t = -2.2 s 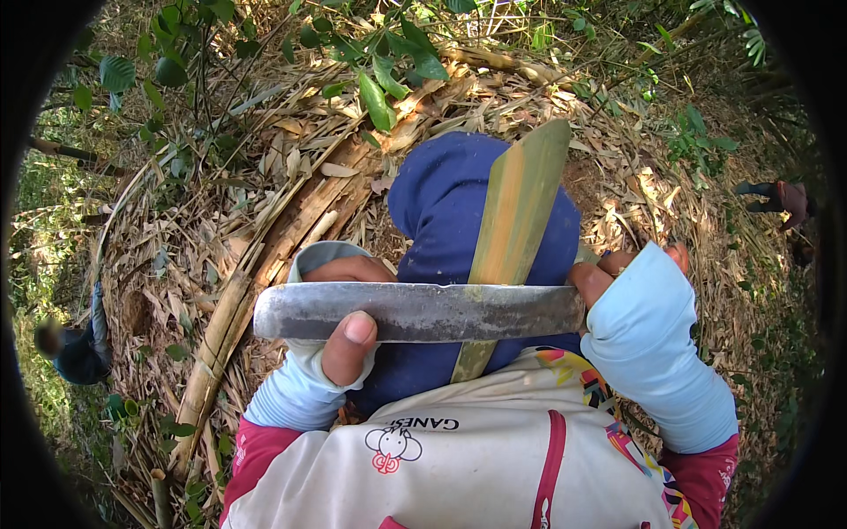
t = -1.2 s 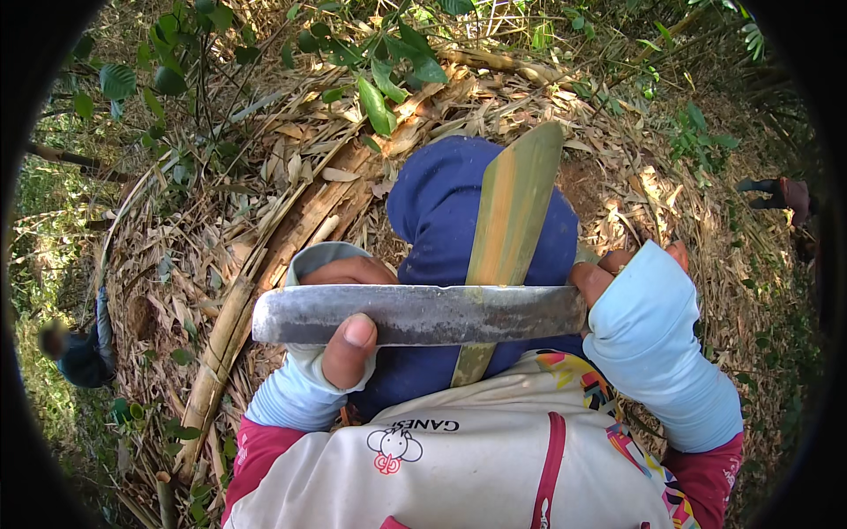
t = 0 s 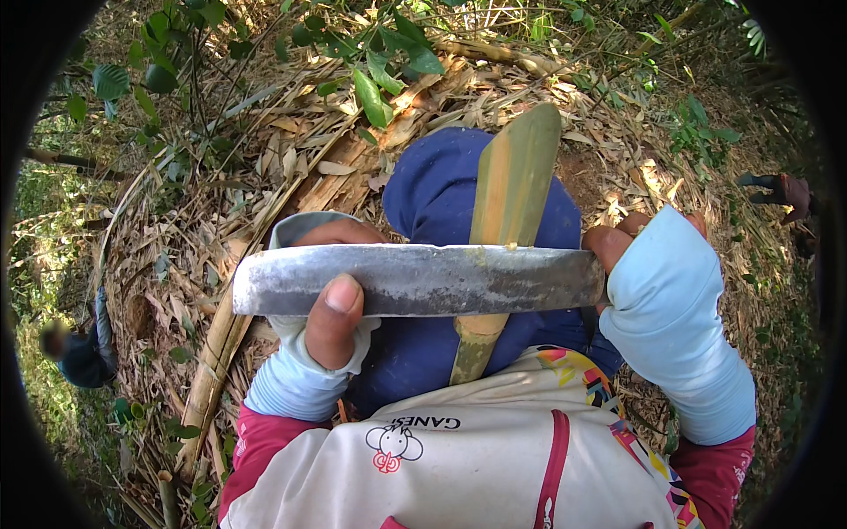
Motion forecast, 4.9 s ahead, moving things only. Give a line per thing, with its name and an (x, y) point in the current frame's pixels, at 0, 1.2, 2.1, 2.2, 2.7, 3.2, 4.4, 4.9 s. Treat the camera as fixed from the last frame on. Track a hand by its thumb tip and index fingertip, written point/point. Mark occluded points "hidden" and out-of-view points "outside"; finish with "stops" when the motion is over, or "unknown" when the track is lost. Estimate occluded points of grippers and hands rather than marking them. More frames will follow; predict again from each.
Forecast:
broad steel machete: (446, 279) (448, 222) (457, 163) (457, 158) (454, 123) (443, 248) (454, 327) (455, 310)
left hand: (350, 283)/(382, 267) (317, 218)/(361, 187) (326, 160)/(375, 119) (319, 154)/(369, 116) (275, 132)/(332, 77) (322, 258)/(349, 210) (370, 331)/(394, 307) (365, 315)/(394, 294)
right hand: (602, 275)/(600, 253) (619, 251)/(601, 195) (638, 200)/(618, 155) (640, 197)/(621, 151) (655, 181)/(634, 115) (623, 250)/(617, 223) (591, 324)/(596, 305) (597, 310)/(603, 297)

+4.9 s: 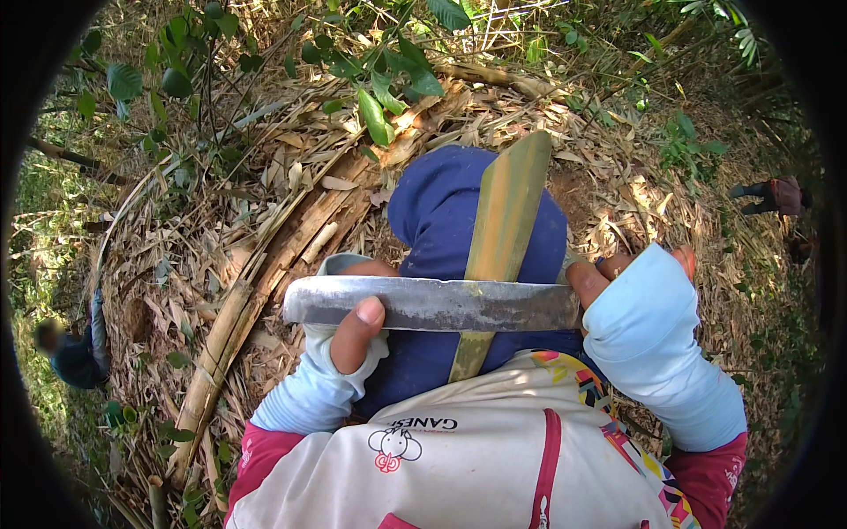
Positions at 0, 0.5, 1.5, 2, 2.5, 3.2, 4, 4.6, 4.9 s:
broad steel machete: (455, 304) (448, 324) (452, 291) (455, 280) (455, 261) (456, 242) (452, 245) (448, 312) (450, 309)
left hand: (375, 305)/(399, 291) (372, 325)/(401, 309) (372, 289)/(400, 275) (374, 277)/(402, 260) (372, 256)/(400, 242) (367, 239)/(389, 210) (353, 239)/(379, 213) (371, 314)/(399, 291) (372, 311)/(403, 289)
right hand: (585, 305)/(590, 293) (577, 327)/(576, 306) (583, 287)/(593, 285) (591, 278)/(596, 266) (599, 270)/(593, 250) (620, 269)/(599, 225) (623, 277)/(603, 233) (583, 313)/(578, 293) (583, 307)/(583, 295)

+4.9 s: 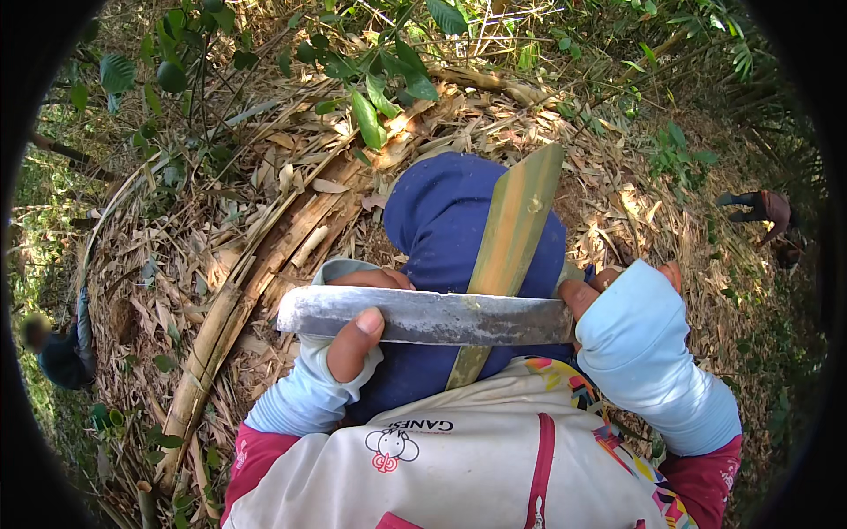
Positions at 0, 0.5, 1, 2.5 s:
broad steel machete: (450, 319) (450, 309) (454, 285) (462, 237)
left hand: (372, 322)/(401, 298) (372, 312)/(402, 288) (369, 282)/(403, 256) (365, 230)/(385, 202)
right hand: (580, 316)/(579, 304) (591, 312)/(585, 291) (594, 287)/(588, 264) (621, 271)/(603, 226)

